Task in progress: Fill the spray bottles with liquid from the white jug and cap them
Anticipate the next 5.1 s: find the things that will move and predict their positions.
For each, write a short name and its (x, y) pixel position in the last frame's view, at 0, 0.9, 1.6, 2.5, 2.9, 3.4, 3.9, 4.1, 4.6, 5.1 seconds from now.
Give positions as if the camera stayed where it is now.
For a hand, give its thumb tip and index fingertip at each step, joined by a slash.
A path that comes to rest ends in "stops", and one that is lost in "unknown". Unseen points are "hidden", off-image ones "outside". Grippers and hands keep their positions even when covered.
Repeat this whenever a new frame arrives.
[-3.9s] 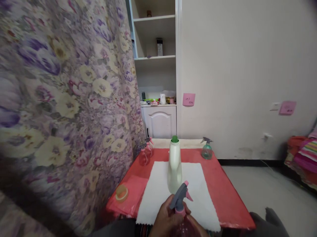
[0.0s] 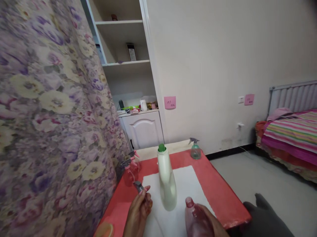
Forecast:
translucent pink bottle: hidden (177, 145) (172, 143) (171, 141) (171, 141) (170, 141) (169, 140) (169, 140) (167, 139) (164, 139)
gray and pink spray head with tube: (140, 188) (146, 197) stops
left hand: (146, 191)/(148, 187) (146, 200)/(147, 194) (144, 200)/(147, 194) stops

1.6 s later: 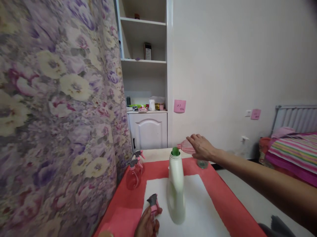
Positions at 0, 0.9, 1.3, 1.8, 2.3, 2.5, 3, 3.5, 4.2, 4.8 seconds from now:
translucent pink bottle: (188, 147) (188, 144) (187, 144) (187, 144) (186, 143) (186, 143) (184, 142) (181, 140) (181, 139) (179, 143)
right hand: (196, 152)/(187, 140) (197, 149)/(186, 139) (197, 148)/(186, 139) (197, 146)/(186, 138) (196, 145)/(184, 138) (195, 144)/(183, 137) (191, 142)/(181, 137) (183, 142)/(177, 140) (179, 143)/(174, 142) (182, 143)/(175, 141)

